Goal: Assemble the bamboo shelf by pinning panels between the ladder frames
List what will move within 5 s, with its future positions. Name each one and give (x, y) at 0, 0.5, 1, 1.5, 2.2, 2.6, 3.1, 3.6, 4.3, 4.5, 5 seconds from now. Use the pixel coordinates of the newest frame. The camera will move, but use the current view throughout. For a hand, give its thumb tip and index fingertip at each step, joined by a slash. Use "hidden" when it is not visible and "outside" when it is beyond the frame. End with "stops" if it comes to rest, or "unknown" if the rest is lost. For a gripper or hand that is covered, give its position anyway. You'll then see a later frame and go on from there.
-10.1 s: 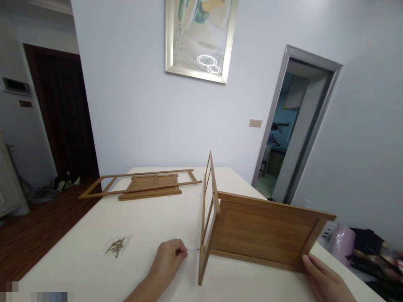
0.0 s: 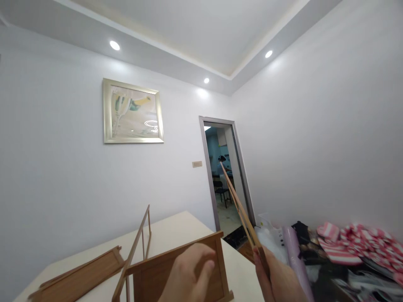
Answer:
bamboo ladder frame: (242, 214) (231, 228) (219, 241) (219, 238) (196, 242) (193, 238) stops
left hand: (210, 258)/(214, 251) (126, 282)/(130, 253) unknown

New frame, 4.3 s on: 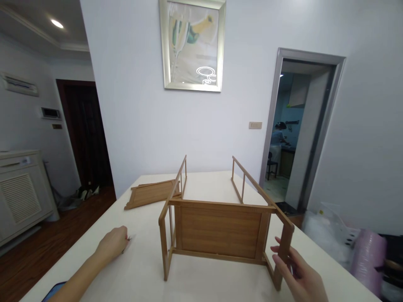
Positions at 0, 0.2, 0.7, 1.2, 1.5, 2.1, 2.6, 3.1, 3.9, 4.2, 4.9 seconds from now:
silver hex key: hidden hidden hidden (349, 270) (353, 272) (359, 275) (363, 265) (371, 259) (303, 212) (298, 209) (293, 206)
small metal screw: hidden hidden hidden (289, 270) (319, 278) (328, 273) (328, 258) (348, 254) (288, 210) (284, 208) (280, 207)
right hand: (275, 255)/(276, 241) (276, 255)/(276, 242) (305, 253)/(290, 242) (359, 257)/(339, 247) (364, 261)/(350, 258) (375, 265)/(361, 271) (383, 265)/(355, 259) (379, 250)/(349, 247) (298, 205)/(297, 208) (291, 202)/(289, 205) (285, 203)/(284, 206)

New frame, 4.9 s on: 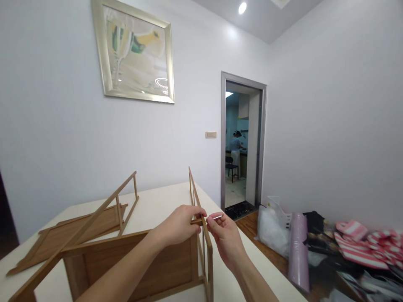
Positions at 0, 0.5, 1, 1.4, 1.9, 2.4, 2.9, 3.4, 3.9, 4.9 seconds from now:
silver hex key: (217, 216) (219, 220) (215, 222) stops
right hand: (209, 216)/(211, 218) (208, 218)/(211, 220) (224, 214)/(214, 211) (222, 213)/(221, 211) (221, 218)/(220, 216) (225, 227)/(220, 219) (223, 215)/(219, 221) (224, 222)/(219, 219) (222, 218)/(218, 219) (221, 217)/(220, 226)

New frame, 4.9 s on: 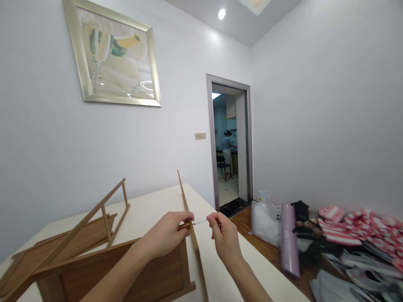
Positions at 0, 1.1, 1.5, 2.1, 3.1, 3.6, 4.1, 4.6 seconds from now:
silver hex key: (202, 221) (205, 213) (199, 219) (198, 224) (199, 225) (199, 221) (199, 214) (199, 224)
right hand: (209, 215)/(208, 224) (203, 214)/(200, 216) (200, 218)/(196, 223) (203, 224)/(194, 223) (205, 228)/(195, 225) (201, 220)/(195, 224) (199, 218)/(195, 202) (200, 226)/(197, 223)

